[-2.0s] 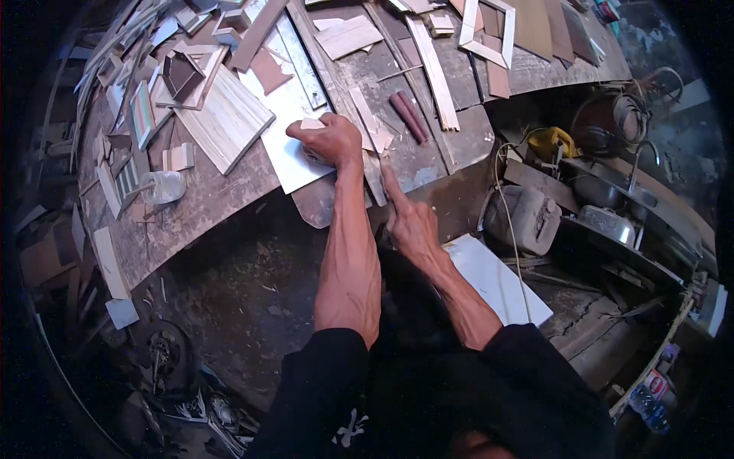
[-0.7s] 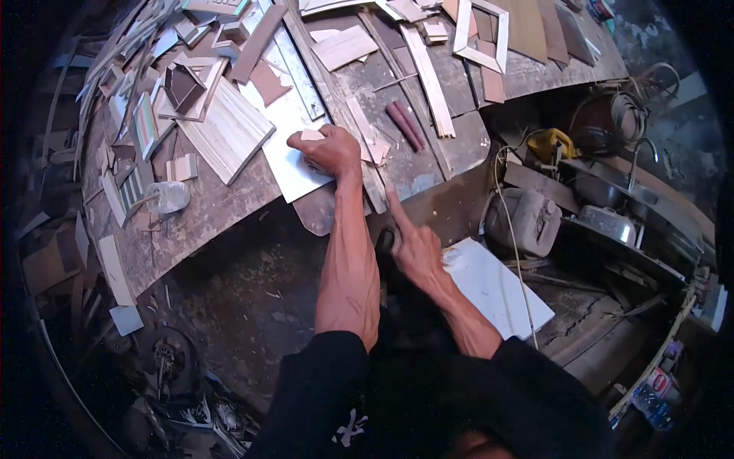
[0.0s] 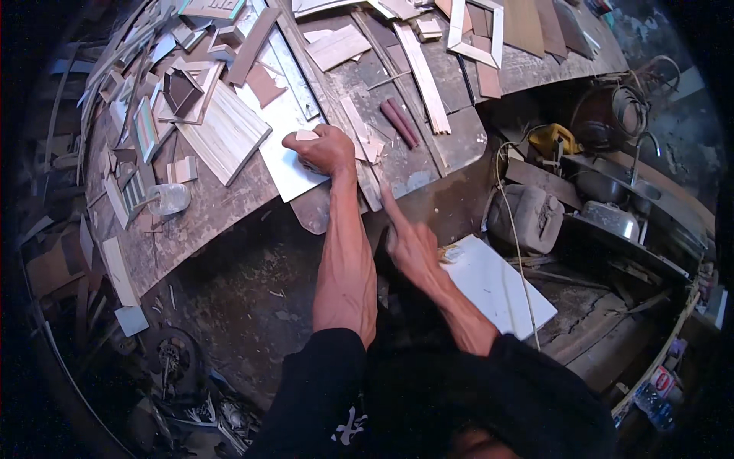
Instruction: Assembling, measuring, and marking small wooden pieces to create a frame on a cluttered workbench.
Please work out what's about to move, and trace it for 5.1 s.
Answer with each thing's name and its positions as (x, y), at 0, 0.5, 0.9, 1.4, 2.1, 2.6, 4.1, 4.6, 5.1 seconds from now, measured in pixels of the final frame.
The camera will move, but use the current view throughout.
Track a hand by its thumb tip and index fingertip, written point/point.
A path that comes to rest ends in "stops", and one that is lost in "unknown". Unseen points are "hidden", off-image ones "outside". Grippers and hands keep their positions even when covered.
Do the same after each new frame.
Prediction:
blue-framed hacksaw: (384, 187) (383, 187) (376, 167) (381, 174) (381, 193) (374, 173) (382, 189) (379, 189) (406, 147)
short pale wooden strip: (342, 145) (340, 147) (342, 141) (342, 140) (339, 148) (338, 146) (338, 145) (338, 150) (328, 150)
left hand: (315, 131)/(297, 134) (314, 132)/(294, 134) (315, 130)/(297, 132) (317, 129)/(300, 133) (312, 133)/(294, 138) (313, 133)/(293, 139) (314, 132)/(294, 135) (310, 134)/(291, 139) (296, 130)/(285, 139)
right hand: (394, 228)/(387, 184) (397, 227)/(387, 184) (388, 205)/(379, 162) (394, 214)/(385, 170) (391, 226)/(382, 185) (386, 214)/(378, 168) (394, 232)/(385, 186) (390, 223)/(382, 181) (401, 177)/(408, 156)

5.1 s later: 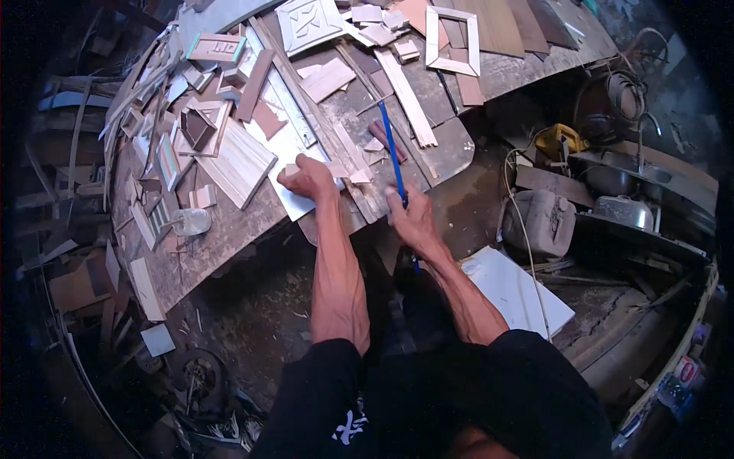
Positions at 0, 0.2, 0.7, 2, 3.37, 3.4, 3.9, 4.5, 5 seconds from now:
blue-framed hacksaw: (395, 163) (367, 144) (377, 130) (381, 188) (361, 196) stops
short pale wooden strip: (328, 173) (323, 168) (332, 160) (338, 171) (346, 172) stops
left hand: (298, 157)/(289, 166) (293, 156)/(284, 167) (301, 143)/(305, 151) (338, 171)/(335, 177) (339, 172)/(336, 181) (339, 171)/(335, 180) (338, 168)/(339, 183) stops
right hand: (392, 190)/(398, 171) (358, 174)/(362, 163) (367, 165)/(369, 157) (393, 223)/(387, 194) (382, 240)/(368, 196) (381, 239)/(366, 195) (383, 234)/(368, 190) (381, 227)/(368, 188) (380, 233)/(368, 190)

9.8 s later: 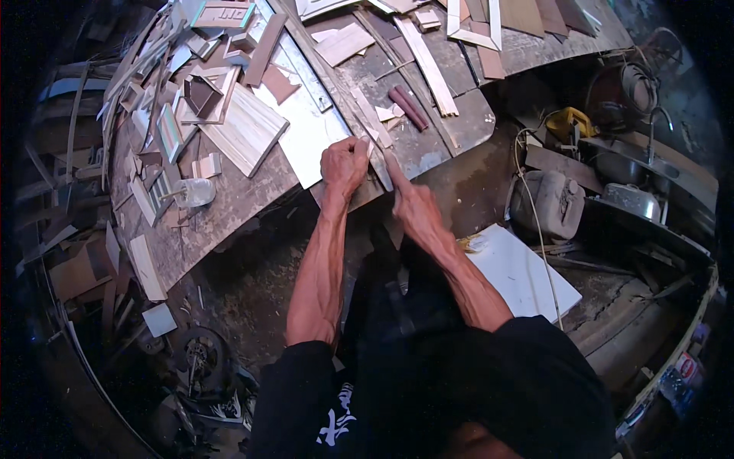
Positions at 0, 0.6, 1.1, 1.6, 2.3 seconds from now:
right hand: (401, 195)/(390, 160) (404, 197)/(395, 151) (405, 192)/(393, 155) (405, 192)/(392, 153) (403, 182)/(388, 139)

